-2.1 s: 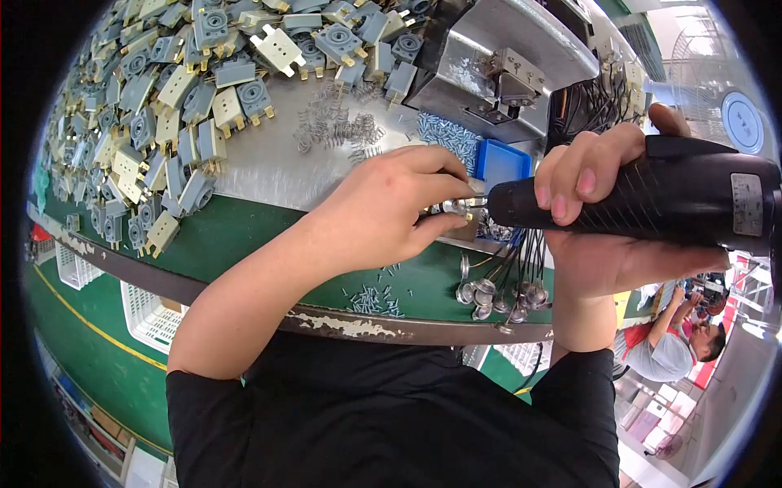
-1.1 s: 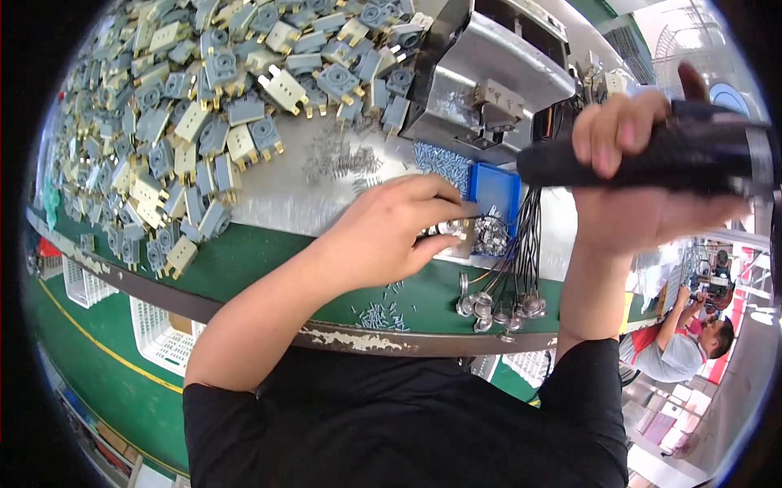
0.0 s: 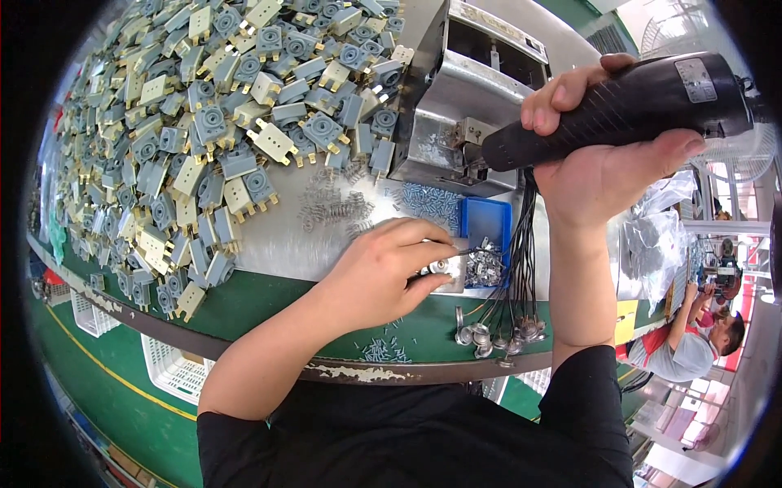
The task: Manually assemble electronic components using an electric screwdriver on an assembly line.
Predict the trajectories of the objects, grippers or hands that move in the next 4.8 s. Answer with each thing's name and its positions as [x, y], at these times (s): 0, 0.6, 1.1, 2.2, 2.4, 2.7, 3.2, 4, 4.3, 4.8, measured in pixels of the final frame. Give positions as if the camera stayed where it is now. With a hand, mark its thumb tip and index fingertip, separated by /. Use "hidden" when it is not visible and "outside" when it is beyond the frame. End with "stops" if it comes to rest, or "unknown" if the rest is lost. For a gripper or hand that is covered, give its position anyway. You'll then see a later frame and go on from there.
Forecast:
black electric screwdriver: [617, 112] [590, 223] [577, 214] [604, 179] [599, 142] [568, 136] [548, 112] stops
assembled thermostat with metal cap and black lead: [436, 265] [441, 262] [443, 264] [434, 263] [442, 274] [438, 275] [436, 266] [627, 209] [606, 92] [602, 93]
left hand: [442, 282]/[453, 254] [445, 276]/[445, 250] [445, 276]/[440, 251] [444, 278]/[454, 243] [445, 284]/[456, 256] [442, 287]/[445, 267] [446, 283]/[443, 247] [440, 336]/[421, 258] [442, 333]/[433, 293] [452, 336]/[446, 315]
right hand: [719, 169]/[592, 35] [704, 323]/[586, 88] [690, 310]/[559, 99] [725, 311]/[620, 64] [673, 177]/[566, 80] [595, 193]/[548, 117] [458, 294]/[456, 258] [617, 199]/[609, 181] [588, 87]/[620, 82] [513, 229]/[525, 242]

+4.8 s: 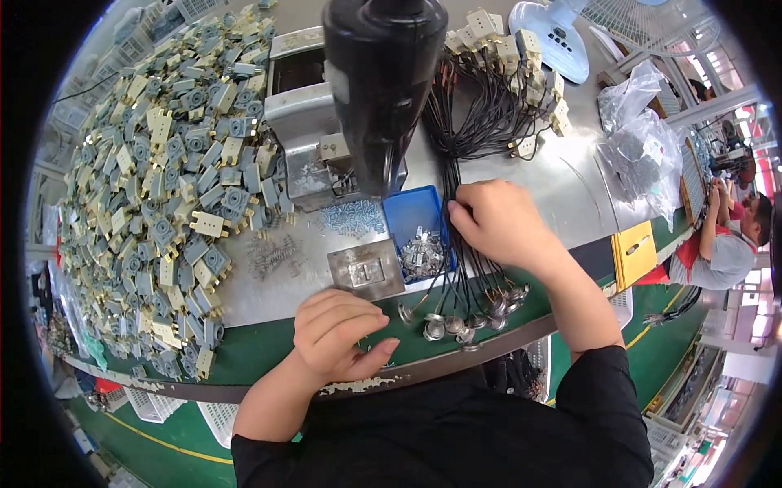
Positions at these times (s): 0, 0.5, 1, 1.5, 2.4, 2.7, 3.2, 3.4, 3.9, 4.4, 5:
round metal sensor cap with black lead: hidden [498, 301] [505, 311] [464, 293] [348, 271] [360, 274] [382, 285] [376, 284] [371, 280] [379, 288] [359, 265]
left hand: [397, 336]/[380, 319] [397, 330]/[388, 319] [467, 339]/[469, 274] [456, 325]/[426, 240] [336, 261]/[352, 248] [353, 272]/[383, 257] [387, 300]/[395, 266] [393, 301]/[396, 283] [384, 291]/[385, 264] [393, 299]/[391, 271] [352, 259]/[374, 247]
right hand: [449, 207]/[473, 213] [484, 274]/[490, 277] [500, 249]/[486, 214] [461, 251]/[447, 230] [387, 253]/[374, 247] [390, 258]/[381, 253] [382, 285]/[394, 270] [375, 289]/[398, 270] [367, 278]/[398, 263] [380, 289]/[397, 270] [395, 261]/[354, 251]

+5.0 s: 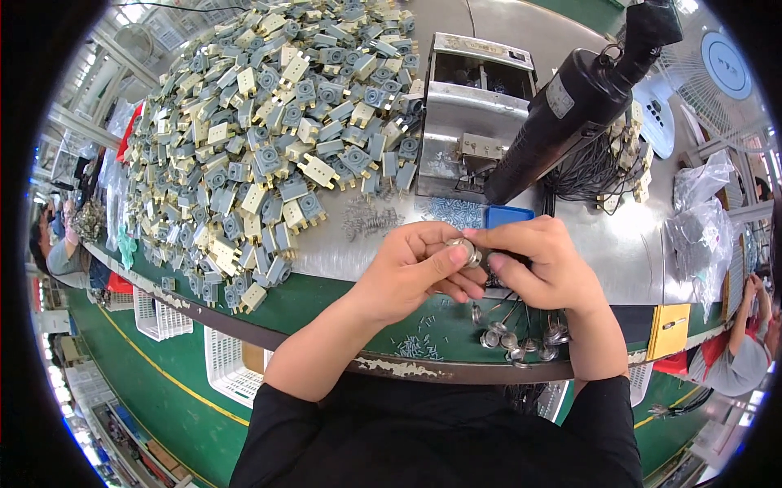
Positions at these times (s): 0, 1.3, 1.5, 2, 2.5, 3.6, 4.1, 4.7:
round metal sensor cap with black lead: [463, 253] [462, 263] [458, 246] [461, 245] [460, 241] [501, 277] [488, 280] [548, 268]
grey and cream thermostat housing with brass terminals: [319, 171] [319, 171] [319, 171] [319, 171] [319, 171] [311, 163] [395, 264] [374, 227]
left hand: [461, 245]/[475, 244] [463, 256]/[461, 286] [458, 243]/[457, 269] [459, 236]/[473, 261] [466, 240]/[470, 253] [308, 189]/[315, 155] [403, 294]/[389, 240] [357, 190]/[360, 214]
right hand: [497, 259]/[469, 238] [488, 268]/[460, 249] [486, 251]/[467, 231] [486, 250]/[462, 227] [486, 250]/[469, 228] [513, 261]/[516, 252] [508, 257]/[511, 245] [532, 236]/[538, 239]

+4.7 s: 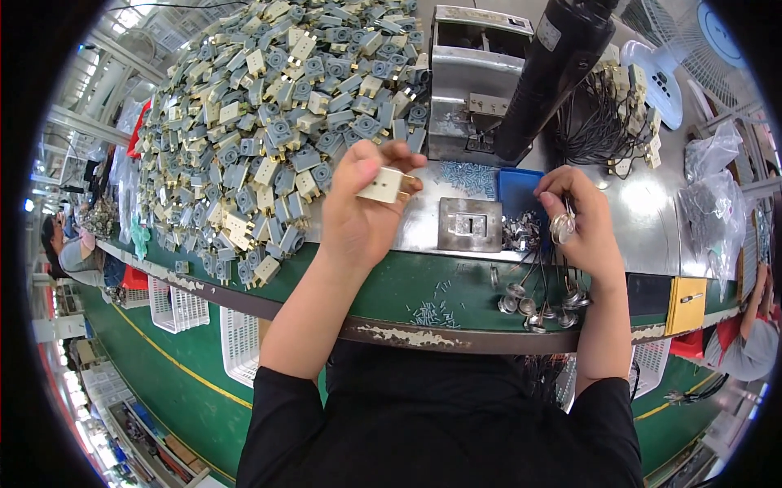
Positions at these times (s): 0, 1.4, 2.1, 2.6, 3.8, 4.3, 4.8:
round metal sensor cap with black lead: [562, 228] [570, 251] [526, 251] [514, 190] [473, 227] stops
grey and cream thermostat housing with brass terminals: [385, 184] [469, 226] [469, 226] [469, 226] [461, 231] stops
small metal coil spring: hidden hidden [441, 176] [451, 216] hidden hidden hidden
left hand: [366, 148]/[370, 174] [453, 193]/[452, 183] [434, 179]/[438, 171] [461, 224]/[469, 210] [481, 245]/[479, 210] [479, 241]/[480, 212] [476, 248]/[477, 218]
right hand: [544, 196]/[551, 199] [550, 219]/[549, 208] [553, 246]/[542, 236] [532, 206]/[529, 201] [501, 225]/[497, 218] [506, 231]/[498, 223] [513, 227]/[498, 218]

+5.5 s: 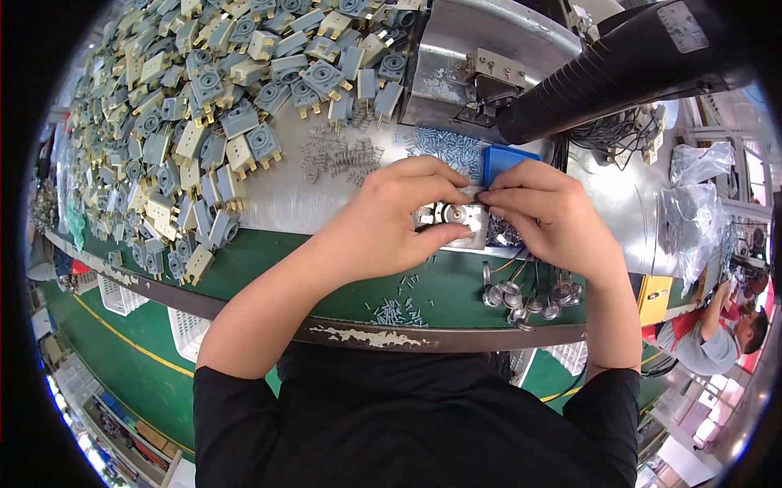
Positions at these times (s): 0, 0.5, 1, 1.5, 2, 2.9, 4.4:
black electric screwdriver: [623, 71] [623, 71] [623, 71] [623, 71] [640, 56] [631, 24] [637, 217]
right hand: [508, 212]/[489, 201] [492, 206]/[486, 196] [485, 208]/[483, 184] [622, 197]/[628, 163] unknown

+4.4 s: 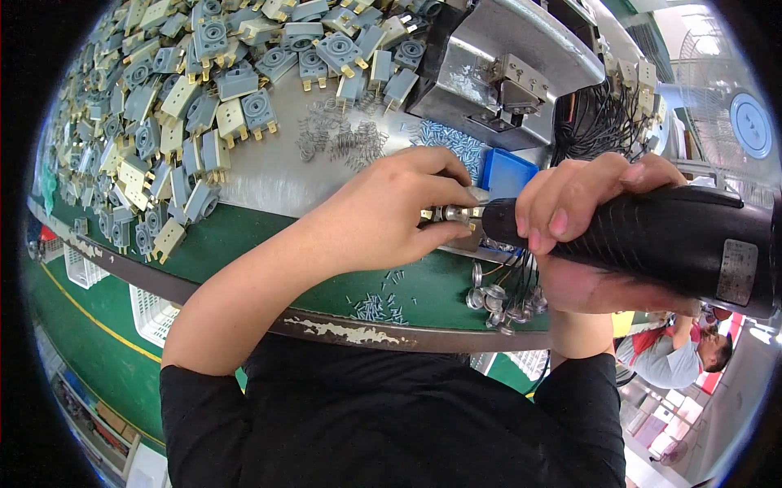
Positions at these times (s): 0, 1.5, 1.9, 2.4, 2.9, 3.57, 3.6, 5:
black electric screwdriver: [641, 238] [662, 74] [677, 82] [669, 83] [668, 170] [618, 200] [614, 198] [600, 98]
round metal sensor cap with black lead: [456, 213] [450, 217] [453, 215] [454, 215] [465, 213] [460, 214] [458, 214] [462, 231]
left hand: [453, 232]/[469, 202] [453, 237]/[468, 204] [454, 236]/[468, 203] [457, 237]/[468, 205] [463, 235]/[474, 203] [457, 234]/[458, 208] [457, 233]/[459, 207] [453, 244]/[465, 222]
right hand: [691, 344]/[633, 149] [760, 138]/outside unknown

